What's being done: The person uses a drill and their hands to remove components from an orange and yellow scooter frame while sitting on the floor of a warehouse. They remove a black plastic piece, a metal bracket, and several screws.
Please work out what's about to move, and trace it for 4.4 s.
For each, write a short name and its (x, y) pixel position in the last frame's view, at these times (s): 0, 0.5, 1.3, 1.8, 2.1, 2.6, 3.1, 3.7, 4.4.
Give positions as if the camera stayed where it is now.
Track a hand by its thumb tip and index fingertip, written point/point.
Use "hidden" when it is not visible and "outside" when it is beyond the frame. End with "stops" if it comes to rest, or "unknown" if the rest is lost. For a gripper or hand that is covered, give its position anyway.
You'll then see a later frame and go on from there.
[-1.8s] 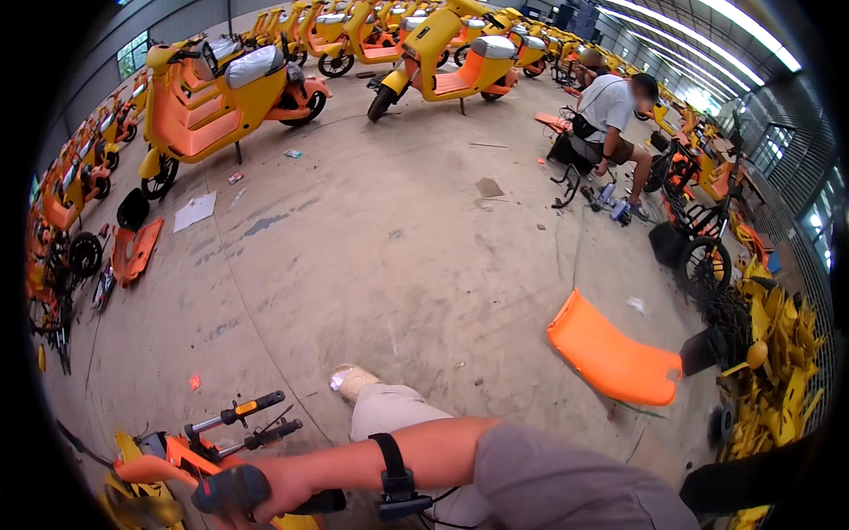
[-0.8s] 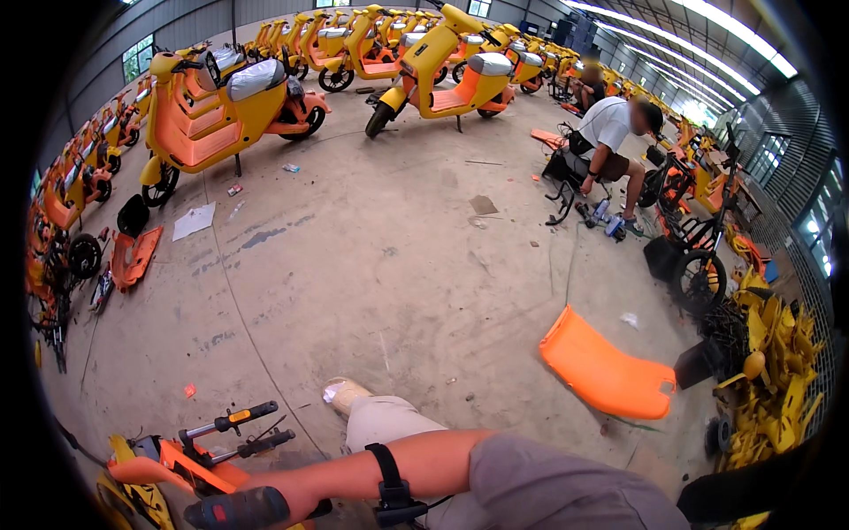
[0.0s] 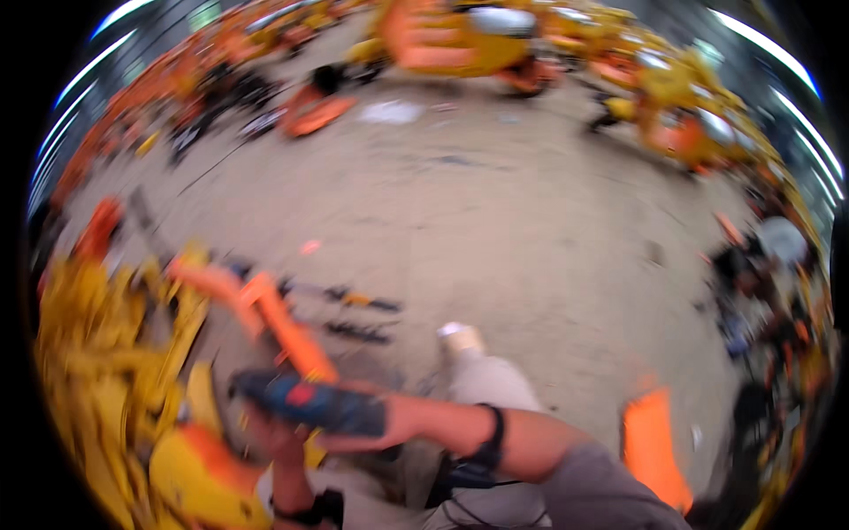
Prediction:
blue and black cordless drill: (316, 404) (333, 402) (338, 398) (345, 396) (350, 397) (345, 397) (348, 404) stops
left hand: (280, 403)/(260, 377) (280, 409)/(274, 401) (283, 411)/(264, 393) (286, 411)/(266, 393) (289, 411)/(270, 392) (293, 415)/(274, 397) (289, 422)/(268, 404) stops
right hand: (328, 444)/(301, 417) (339, 446)/(305, 416) (356, 439)/(317, 418) (355, 441)/(321, 414) (358, 443)/(324, 412) (364, 440)/(321, 416) (364, 450)/(322, 420) (363, 450)/(328, 421) (369, 453)/(321, 421)

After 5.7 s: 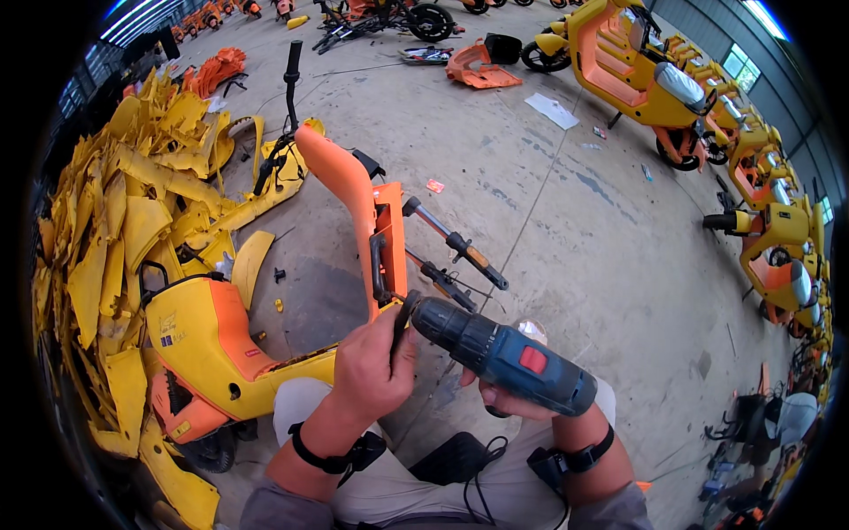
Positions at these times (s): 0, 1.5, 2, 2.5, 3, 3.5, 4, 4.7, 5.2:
blue and black cordless drill: (511, 360) (547, 319) (556, 303) (555, 314) (571, 320) (568, 319) (550, 313) (543, 297) (534, 295)
flat black ring wrench: (403, 322) (368, 282) hidden hidden hidden hidden hidden hidden hidden
left hand: (413, 333)/(407, 308) (375, 292)/(365, 292) (402, 298)/(401, 294) (431, 308)/(437, 303) (437, 298)/(450, 306) (457, 312)/(461, 305) (460, 323)/(463, 323) (447, 311)/(447, 317) (442, 310)/(441, 314)
right hand: (490, 393)/(467, 355) (528, 355)/(502, 316) (539, 290)/(521, 286) (533, 300)/(522, 303) (549, 308)/(537, 313) (547, 306)/(534, 311) (525, 299)/(518, 305) (521, 287)/(509, 292) (509, 284)/(503, 290)

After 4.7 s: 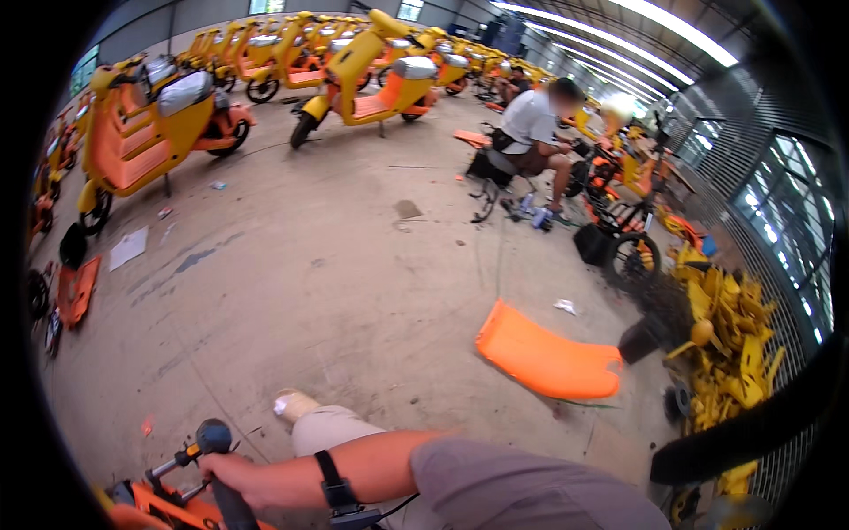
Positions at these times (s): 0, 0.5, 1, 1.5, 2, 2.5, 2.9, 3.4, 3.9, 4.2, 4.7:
blue and black cordless drill: (215, 445) (216, 445) (209, 452) (211, 465) (210, 473) (211, 478) (213, 477) stops
left hand: (220, 524)/(228, 523) (222, 524)/(228, 522) (215, 529)/(220, 526) outside outside outside outside outside outside outside outside
right hand: (200, 468)/(206, 475) (202, 468)/(207, 473) (201, 477)/(206, 483) (204, 488)/(208, 491) (205, 494)/(208, 494) (208, 504)/(211, 503) (208, 500)/(212, 500) (211, 504)/(212, 500) (216, 506)/(217, 504) stops

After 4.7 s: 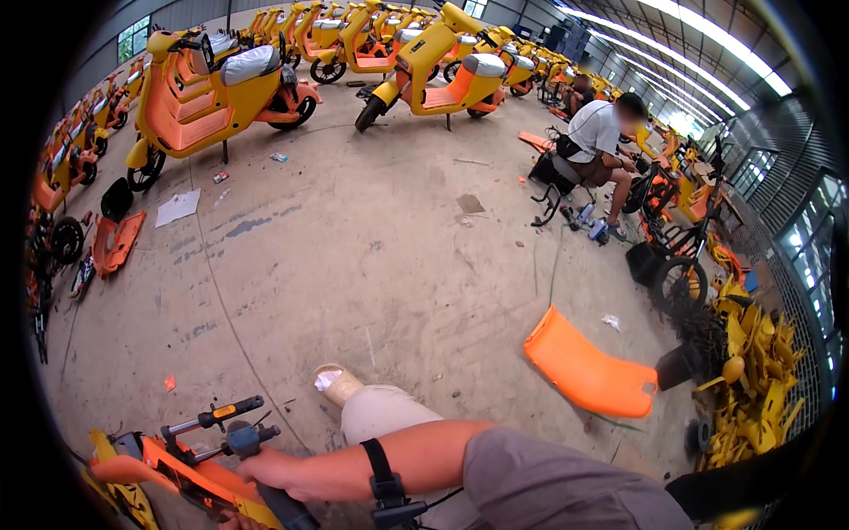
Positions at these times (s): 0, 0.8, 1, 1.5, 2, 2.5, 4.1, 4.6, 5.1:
blue and black cordless drill: (245, 447) (238, 459) (237, 461) (246, 460) (278, 483) (272, 496) (243, 465) (241, 457) (246, 442)
left hand: (228, 517)/(234, 517) (227, 526)/(228, 522) (226, 527)/(228, 523) (227, 523)/(227, 521) (239, 518)/(244, 519) (254, 515)/(260, 519) (244, 511)/(249, 498) (265, 489)/(276, 473) (273, 490)/(274, 471)
right hand: (238, 473)/(241, 472) (241, 489)/(244, 488) (243, 492)/(247, 490) (249, 488)/(253, 486) (284, 510)/(280, 498) (290, 523)/(278, 514) (235, 491)/(240, 498) (229, 484)/(224, 487) (227, 462)/(230, 469)

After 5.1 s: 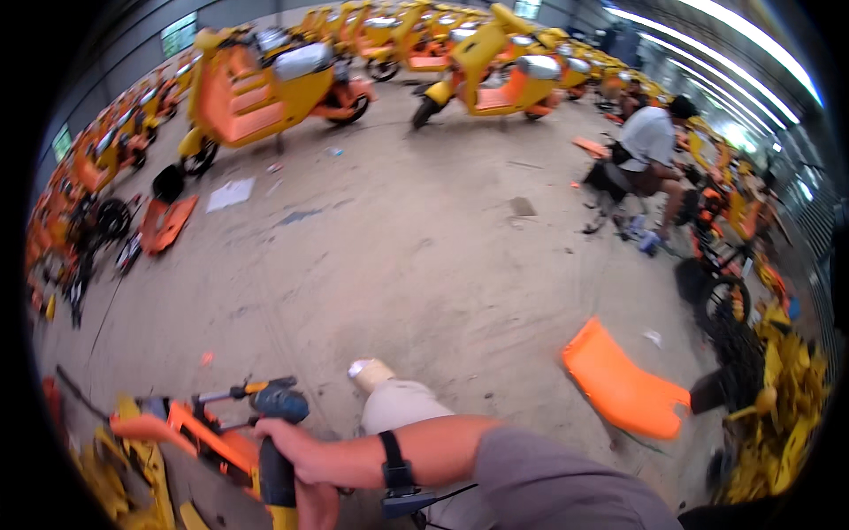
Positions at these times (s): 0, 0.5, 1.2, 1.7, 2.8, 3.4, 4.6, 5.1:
blue and black cordless drill: (279, 412) (291, 392) (255, 451) (255, 447) (258, 447) (272, 462) (285, 448) (274, 447)
flat black ring wrench: hidden (253, 502) (216, 507) (221, 503) (222, 504) (223, 498) stops
left hand: (294, 462)/(300, 445) (234, 491)/(234, 486) (209, 504)/(205, 500) (209, 499)/(208, 493) (210, 499)/(209, 492) (210, 494)/(210, 486) stops
right hand: (256, 427)/(257, 434) (277, 414)/(276, 410) (260, 478)/(259, 470) (253, 470)/(255, 468) (253, 465)/(255, 466) (276, 482)/(279, 480) (299, 464)/(301, 449) (282, 463)/(284, 446)

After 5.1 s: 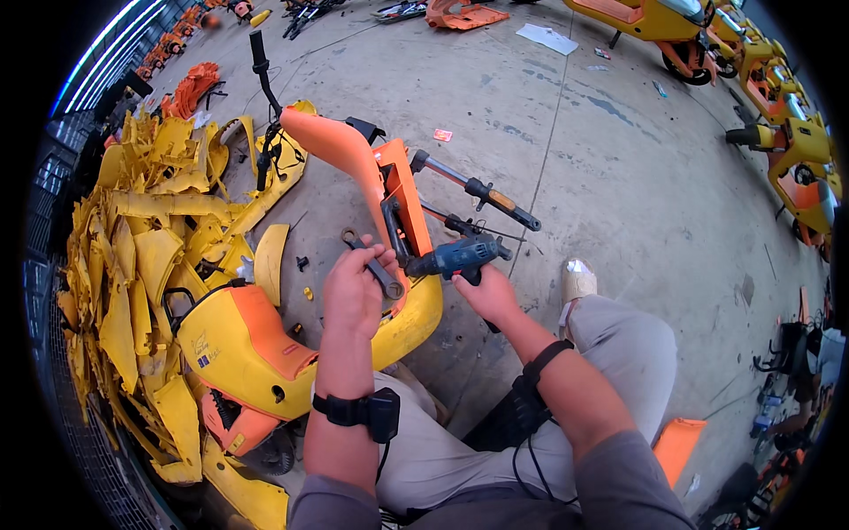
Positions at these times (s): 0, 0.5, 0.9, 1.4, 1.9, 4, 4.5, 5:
flat black ring wrench: (373, 265) (371, 265) (369, 265) (387, 268) (419, 281) (394, 276) (463, 276) (484, 303)
right hand: (458, 282)/(471, 268) (457, 281)/(470, 265) (457, 282)/(473, 261) (497, 296)/(517, 274) (517, 285)/(512, 252) outside/(381, 502) (518, 355)/(524, 342) (498, 321)/(497, 289)

